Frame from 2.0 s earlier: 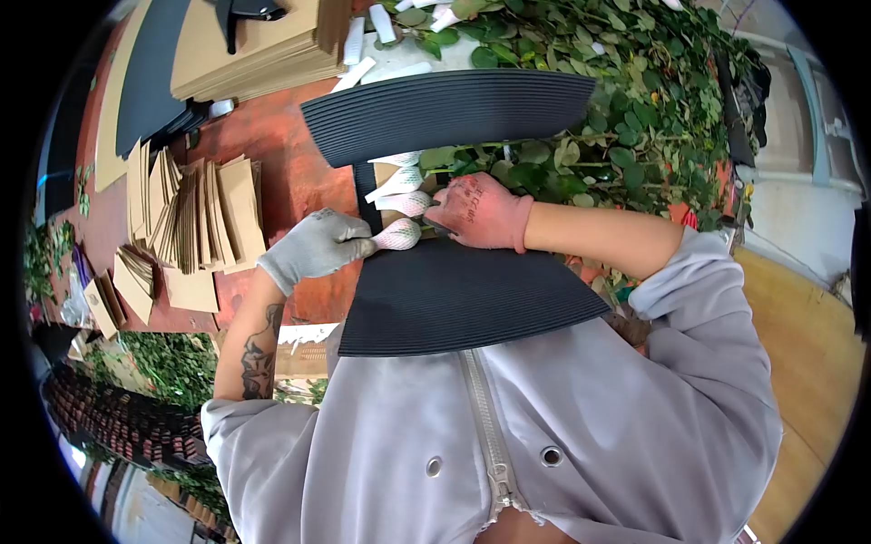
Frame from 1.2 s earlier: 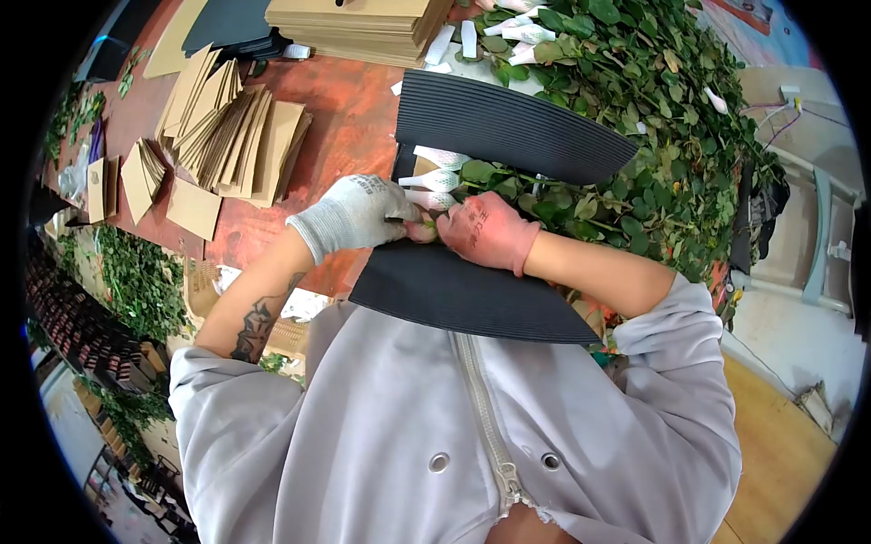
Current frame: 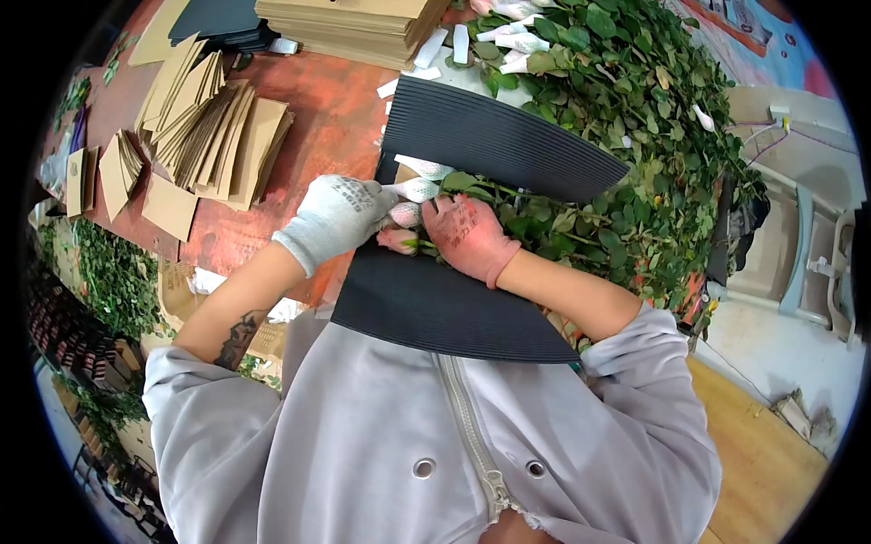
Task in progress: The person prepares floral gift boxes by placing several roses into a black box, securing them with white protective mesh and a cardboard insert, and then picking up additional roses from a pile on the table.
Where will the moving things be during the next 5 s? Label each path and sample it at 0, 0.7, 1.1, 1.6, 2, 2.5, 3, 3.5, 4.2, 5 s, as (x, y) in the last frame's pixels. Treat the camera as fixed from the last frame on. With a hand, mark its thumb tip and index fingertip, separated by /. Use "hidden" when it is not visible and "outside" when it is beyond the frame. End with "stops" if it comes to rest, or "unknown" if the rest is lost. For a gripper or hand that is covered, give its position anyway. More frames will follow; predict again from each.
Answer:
white mesh sleeve: (403, 214) (348, 189) (324, 179) stops
white mesh sleeve: (414, 189) (414, 189) (414, 189) (414, 189) (410, 193) (402, 190) (412, 191) (402, 188) (338, 195) (339, 180)
pink rose: (426, 190) (426, 190) (426, 190) (426, 190) (423, 193) (415, 191) (425, 195) (414, 192) (408, 189) hidden
left hand: (382, 216)/(381, 203) (373, 227)/(379, 208) (406, 237)/(407, 211) (398, 226)/(406, 211) (406, 249)/(407, 217) (405, 249)/(398, 222) (403, 251)/(408, 213) (406, 249)/(406, 216) (323, 185)/(324, 162) (403, 233)/(417, 210)
right hand: (443, 227)/(439, 212) (440, 228)/(435, 212) (443, 255)/(445, 235) (436, 247)/(442, 239) (444, 224)/(453, 190) (439, 217)/(444, 196) (451, 208)/(452, 197) (444, 217)/(448, 204) (449, 211)/(449, 198) (465, 197)/(467, 168)

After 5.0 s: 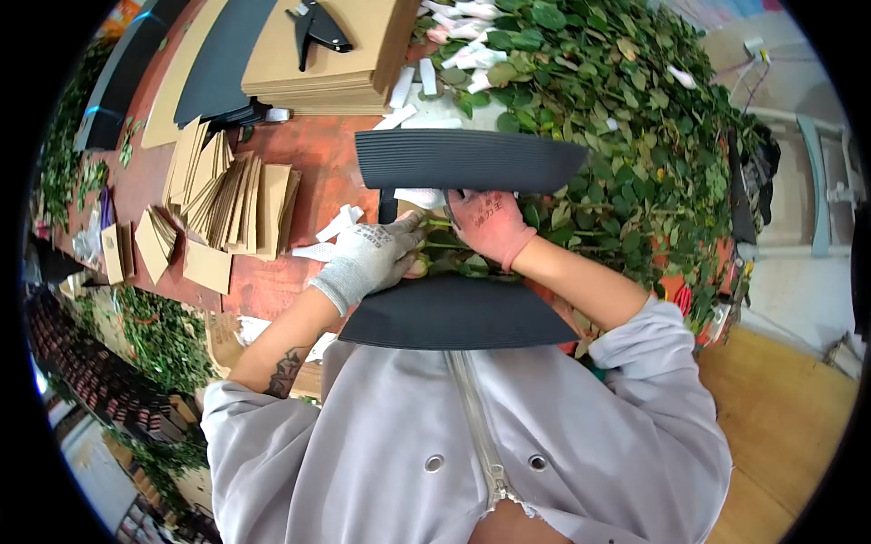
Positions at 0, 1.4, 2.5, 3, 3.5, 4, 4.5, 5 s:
white mesh sleeve: hidden hidden hidden (415, 219) (416, 211) (412, 194) (415, 194) (395, 193)
pink rose: (433, 199) hidden hidden hidden hidden hidden (415, 214) (415, 214)
pink rose: hidden hidden hidden (429, 218) (420, 211) (418, 195) stops
left hand: (409, 256)/(420, 235) (410, 230)/(425, 206) (423, 234)/(425, 201) (425, 267)/(429, 223) (421, 275)/(418, 226) (422, 284)/(425, 232) (391, 207)/(394, 187) (372, 199)/(375, 192)
right hand: (460, 214)/(456, 187) (446, 212)/(443, 200) unknown

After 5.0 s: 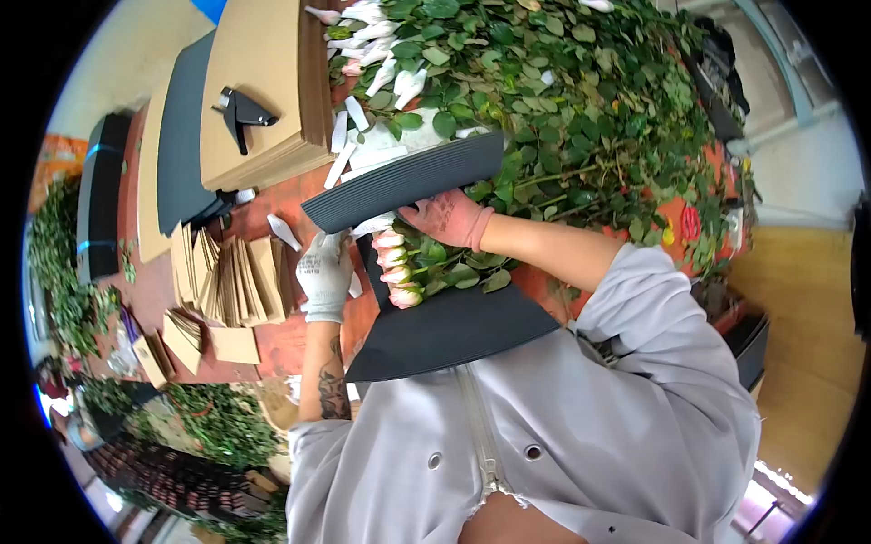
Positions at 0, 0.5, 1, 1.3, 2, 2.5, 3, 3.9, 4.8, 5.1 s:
white mesh sleeve: (367, 226) (297, 227) stops
black corrugated sheet: (182, 136) (182, 136) (182, 136) (182, 136) (182, 136) (182, 136) (182, 135) (246, 129) (379, 141) (470, 217)
left hand: (345, 240)/(345, 233) (389, 250)/(390, 236) (391, 261)/(392, 249) (397, 270)/(399, 255) (393, 288)/(394, 275) (155, 214)/(139, 215) (159, 216)/(153, 218) (186, 314)/(174, 281) (374, 280)/(376, 297) (377, 291)/(369, 300)
right hand: (417, 213)/(401, 199) (417, 214)/(396, 207) (432, 276)/(434, 260) (431, 281)/(432, 265) (431, 279)/(431, 277) (454, 278)/(434, 261) (476, 256)/(456, 240) (482, 232)/(440, 138) (435, 294)/(409, 288) (439, 282)/(403, 264)

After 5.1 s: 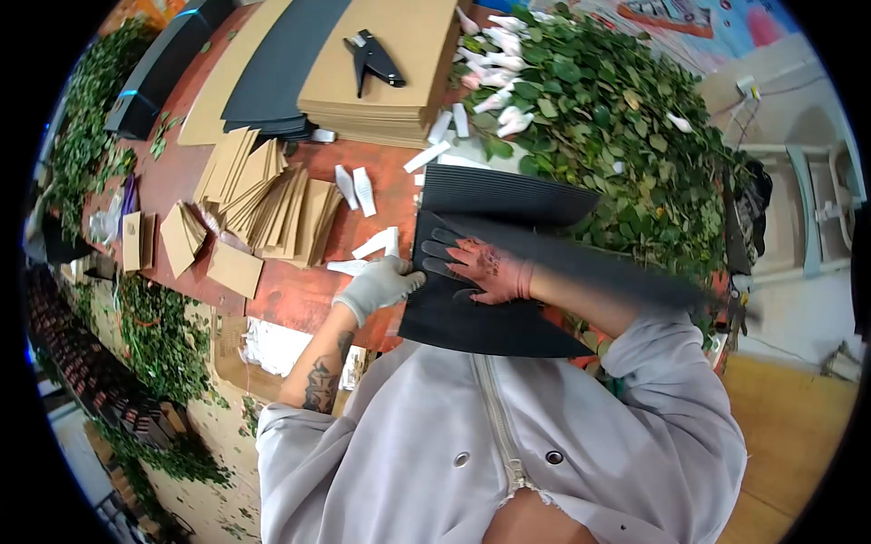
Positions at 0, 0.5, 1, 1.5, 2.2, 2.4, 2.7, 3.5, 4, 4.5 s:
black corrugated sheet: (524, 252) (544, 136) (512, 170) (504, 180) (499, 174) stops
small brown cardboard insert: (235, 271) (235, 271) (232, 266) (218, 263) (180, 264) (379, 242) (486, 276) (458, 259) (465, 261) (479, 261)
left hand: (423, 280)/(407, 285) (475, 130)/(444, 70) (240, 264)/(208, 250) (223, 322)/(206, 293) (190, 292)/(188, 281) (320, 302)/(325, 268) (405, 257)/(393, 238) (432, 273)/(425, 223) (445, 297)/(461, 247) (460, 294)/(482, 236)
right hand: (472, 297)/(448, 267) (473, 300)/(449, 276) (477, 300)/(456, 276) (477, 300)/(456, 276) (595, 250)/(584, 144) (484, 294)/(471, 222) (507, 268)/(493, 266) (477, 252)/(490, 256) (492, 262)/(497, 249) (623, 108)/(622, 83)

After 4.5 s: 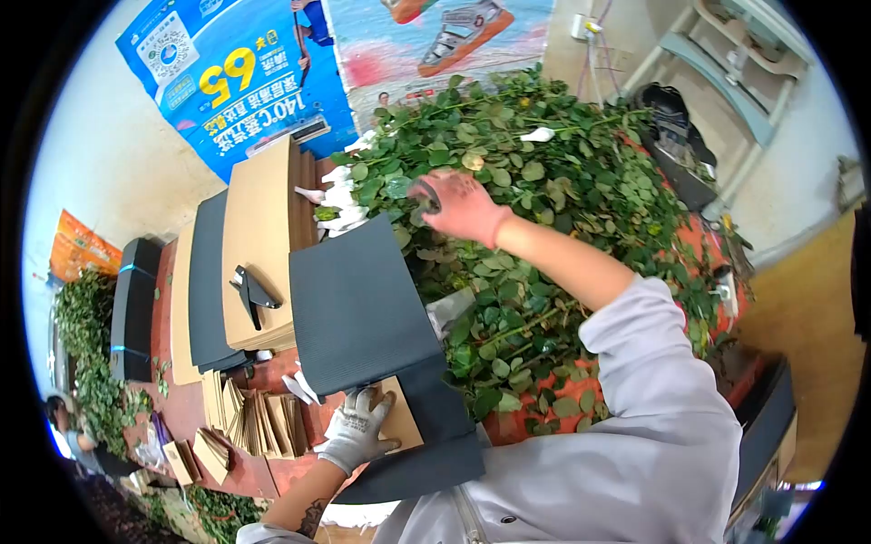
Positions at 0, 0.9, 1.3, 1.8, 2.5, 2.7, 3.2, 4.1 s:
bunch of mesh-sleeved roses: (395, 190) (388, 121) (432, 53) (475, 72) (508, 97) (508, 91) (518, 105) (502, 136)
left hand: (397, 443)/(390, 393) (397, 440)/(388, 395) (382, 439)/(380, 419) (460, 85)/(465, 75) (484, 109)/(468, 74) (476, 92)/(486, 88) (484, 87)/(500, 81) (470, 134)/(475, 139)
right hand: (425, 215)/(414, 188) (410, 113)/(403, 106) (455, 63)/(464, 33) (496, 108)/(501, 67) (521, 102)/(526, 76) (512, 109)/(522, 73) (522, 128)/(517, 87) (518, 120)/(497, 106)

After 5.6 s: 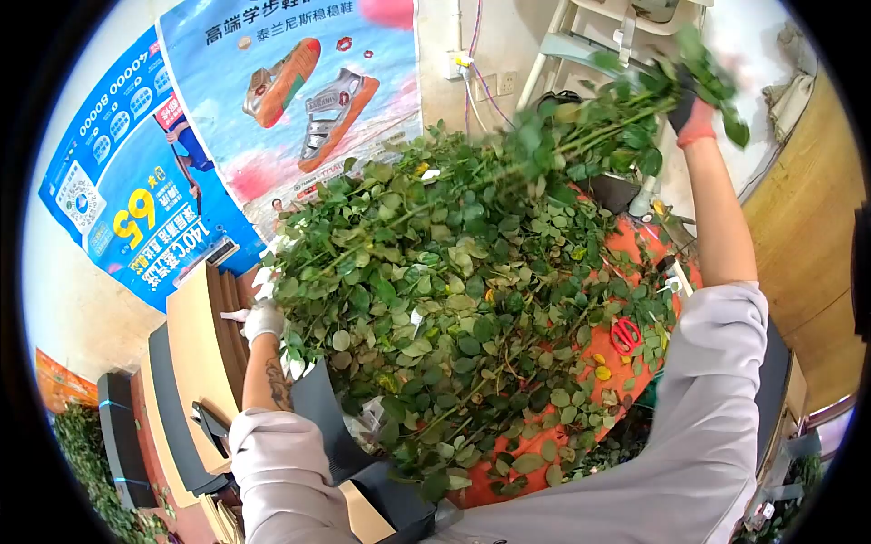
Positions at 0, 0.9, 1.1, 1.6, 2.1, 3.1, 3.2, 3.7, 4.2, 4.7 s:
black corrugated wrapper: hidden hidden outside (398, 542) outside stops
bunch of mesh-sleeved roses: (572, 143) (742, 238) (638, 458) (370, 494) (390, 485) (376, 511) (372, 510) (372, 508) (372, 507) (362, 520)
left hand: (278, 307)/(272, 307) outside/(325, 533) outside outside outside/(339, 525) (338, 530)/(327, 512) (340, 527)/(325, 509) (324, 512)/(322, 506) (329, 514)/(327, 501) (335, 535)/(328, 520)
right hand: (674, 80)/(679, 62) (722, 242)/(722, 197) (504, 480)/(485, 463) (384, 490)/(382, 482) (396, 486)/(384, 471) (407, 521)/(397, 509) (403, 520)/(393, 507) (383, 503)/(368, 483) (379, 496)/(354, 475) (367, 500)/(350, 486)

